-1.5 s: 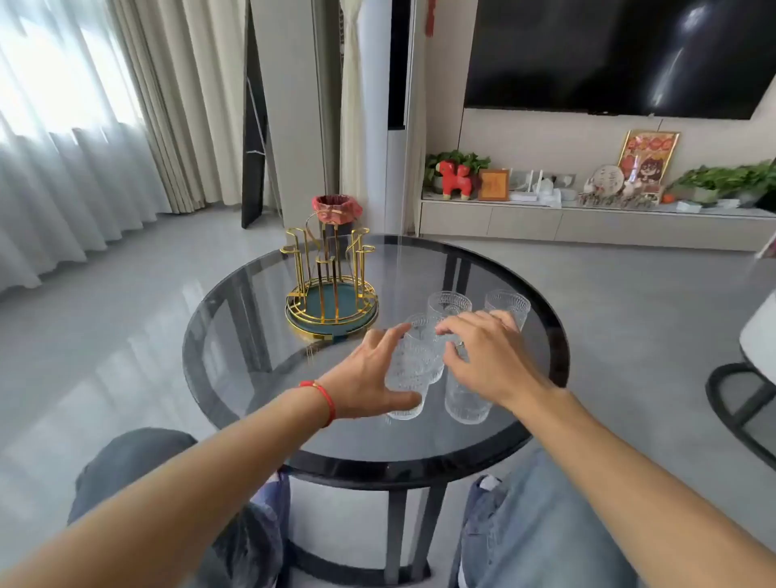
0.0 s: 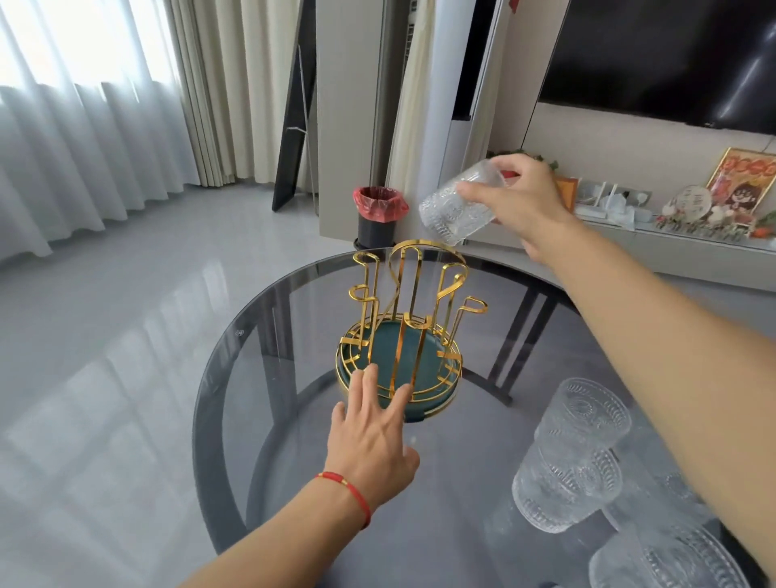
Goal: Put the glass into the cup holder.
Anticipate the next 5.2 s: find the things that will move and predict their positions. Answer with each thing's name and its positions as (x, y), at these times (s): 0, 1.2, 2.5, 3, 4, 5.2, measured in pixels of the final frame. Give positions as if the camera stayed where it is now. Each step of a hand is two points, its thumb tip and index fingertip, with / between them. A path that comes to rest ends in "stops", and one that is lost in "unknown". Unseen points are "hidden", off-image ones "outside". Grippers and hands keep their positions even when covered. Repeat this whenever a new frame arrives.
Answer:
clear ribbed glass: (461, 204) (410, 277) stops
clear ribbed glass: (564, 485) (564, 485) (500, 406) (570, 331) (360, 260) (363, 284)
left hand: (413, 440)/(406, 378) (438, 443)/(421, 407) (483, 387)/(490, 382) (442, 441)/(430, 406) (445, 450)/(412, 401) (509, 452)/(502, 418)
right hand: (456, 188)/(485, 165) (516, 282)/(501, 272) (550, 394)/(536, 369) (607, 298)/(606, 269) (348, 242)/(360, 217) (599, 404)/(589, 378)

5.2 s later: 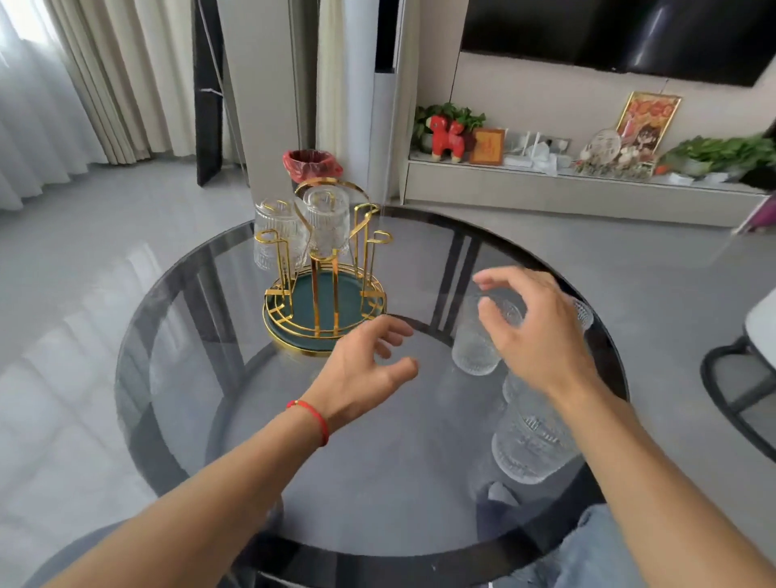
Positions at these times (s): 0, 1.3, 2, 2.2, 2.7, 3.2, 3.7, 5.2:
clear ribbed glass: (533, 439) (414, 357) (436, 230) (427, 196) (381, 191) (365, 223) (361, 231) (363, 232)
clear ribbed glass: (480, 338) (480, 338) (480, 338) (480, 338) (480, 338) (480, 338) (480, 338) (387, 328)
left hand: (417, 360)/(412, 334) (407, 337)/(390, 327) (364, 381)/(357, 339) (364, 370)/(354, 338) (364, 366)/(350, 345) (365, 363)/(351, 346) (365, 367)/(348, 352) (419, 333)/(364, 291)
right hand: (485, 305)/(476, 285) (447, 339)/(420, 347) (457, 214)/(481, 184) (442, 165)/(465, 165) (380, 175)/(405, 147) (374, 225)/(372, 180) (370, 239)/(359, 190) (404, 320)/(406, 285)

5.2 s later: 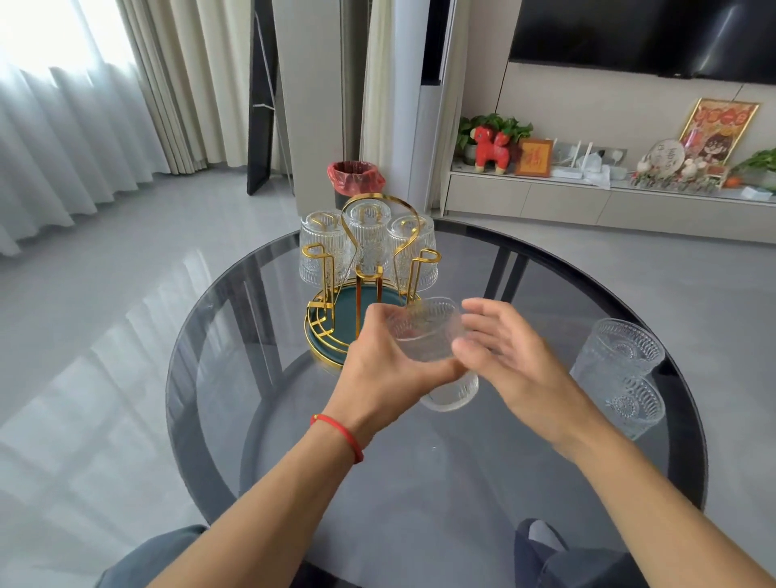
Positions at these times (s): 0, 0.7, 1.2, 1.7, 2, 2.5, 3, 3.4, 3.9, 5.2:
clear ribbed glass: (435, 352) (433, 308) (318, 219) (323, 275) stops
clear ribbed glass: (630, 409) (630, 409) (630, 409) (630, 409) (630, 409) (630, 409) (600, 425) (595, 417) (463, 366) (410, 276)
left hand: (472, 361)/(412, 311) (393, 358)/(351, 331) (390, 395)/(367, 364) (385, 388)/(368, 365) (387, 385)/(369, 363) (412, 344)/(415, 340) (460, 390)/(480, 372) (493, 424)/(498, 387) (489, 388)/(428, 329) (406, 401)/(398, 362)
right hand: (457, 347)/(457, 307) (443, 321)/(465, 270) (299, 208)/(311, 155) (299, 263)/(331, 223) (298, 267)/(336, 234) (402, 285)/(412, 276) (568, 399)/(626, 361) (553, 412)/(600, 362) (505, 358)/(478, 357) (399, 267)/(431, 221)

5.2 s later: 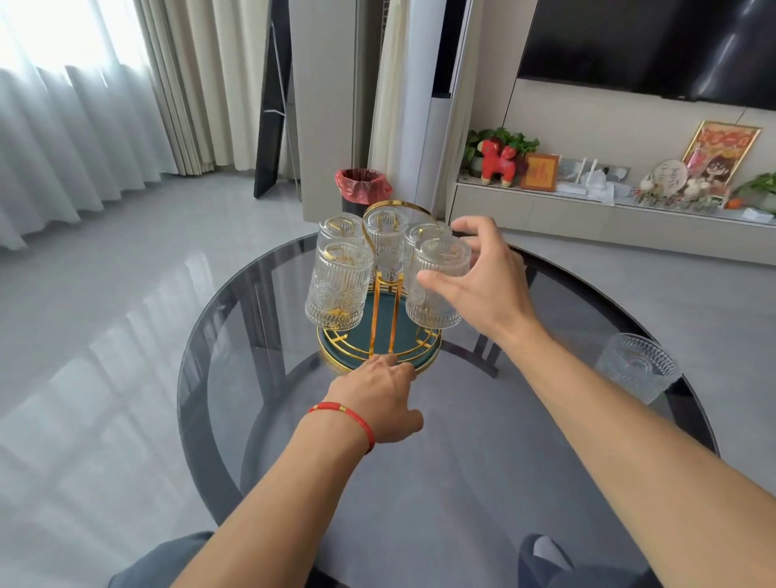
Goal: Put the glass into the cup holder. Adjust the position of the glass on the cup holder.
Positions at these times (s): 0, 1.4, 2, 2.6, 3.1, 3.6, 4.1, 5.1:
clear ribbed glass: (634, 369) (623, 374) (513, 391) (466, 332) (409, 268) (387, 304) stops
left hand: (421, 409)/(412, 369) (490, 405)/(499, 371) (551, 424)/(499, 347) (421, 345)/(437, 327) (423, 423)/(411, 384) (413, 424)/(404, 393) (410, 416)/(406, 386) (437, 422)/(422, 387)
right hand: (419, 274)/(452, 229) (600, 368)/(674, 341) (495, 435)/(500, 344) (481, 333)/(500, 288) (388, 265)/(433, 201) (360, 296)/(387, 253) (419, 271)/(420, 252) (462, 308)/(446, 268)

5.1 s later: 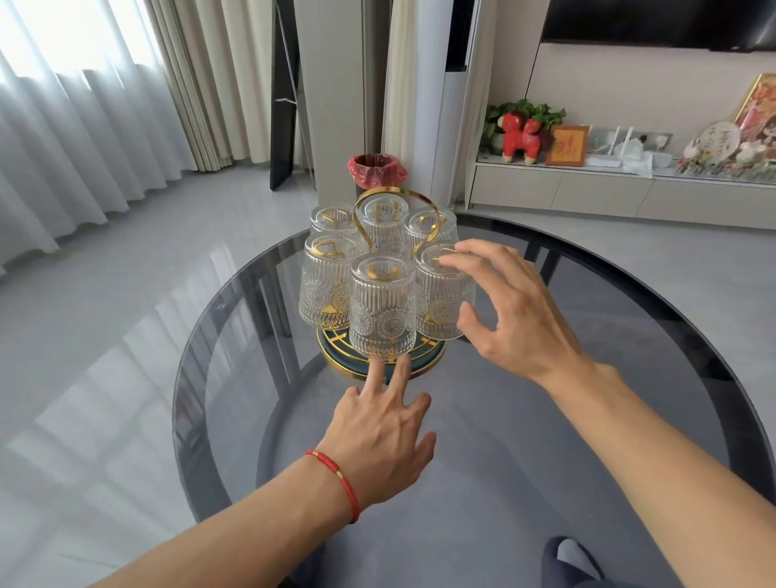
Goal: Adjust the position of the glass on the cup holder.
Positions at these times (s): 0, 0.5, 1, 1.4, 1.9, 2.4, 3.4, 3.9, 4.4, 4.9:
left hand: (440, 429)/(426, 389) (439, 427)/(422, 391) (439, 427)/(426, 387) (436, 422)/(420, 394) (420, 424)/(415, 403) (418, 428)/(413, 407) (419, 425)/(414, 407) (420, 424)/(415, 405) (418, 424)/(411, 410) (418, 427)/(411, 412)
right hand: (465, 305)/(446, 260) (463, 303)/(452, 251) (464, 300)/(450, 252) (464, 300)/(452, 253) (470, 202)/(456, 194) (455, 184)/(426, 217) (456, 184)/(436, 215) (409, 147)/(394, 194) (431, 137)/(427, 201) (388, 131)/(378, 198)

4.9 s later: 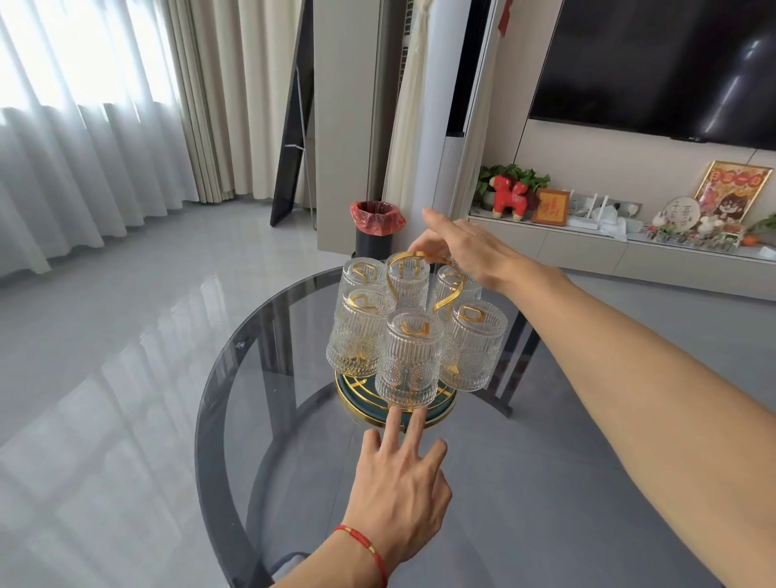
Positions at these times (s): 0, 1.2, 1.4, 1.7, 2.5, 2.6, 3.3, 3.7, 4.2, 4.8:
right hand: (425, 205)/(407, 258) (403, 209)/(395, 260) (408, 202)/(397, 252) (408, 206)/(397, 255) (367, 229)/(367, 281) (366, 231)/(366, 281) (345, 230)/(350, 266) (355, 223)/(357, 272) (374, 225)/(379, 251) (354, 347)/(357, 293)

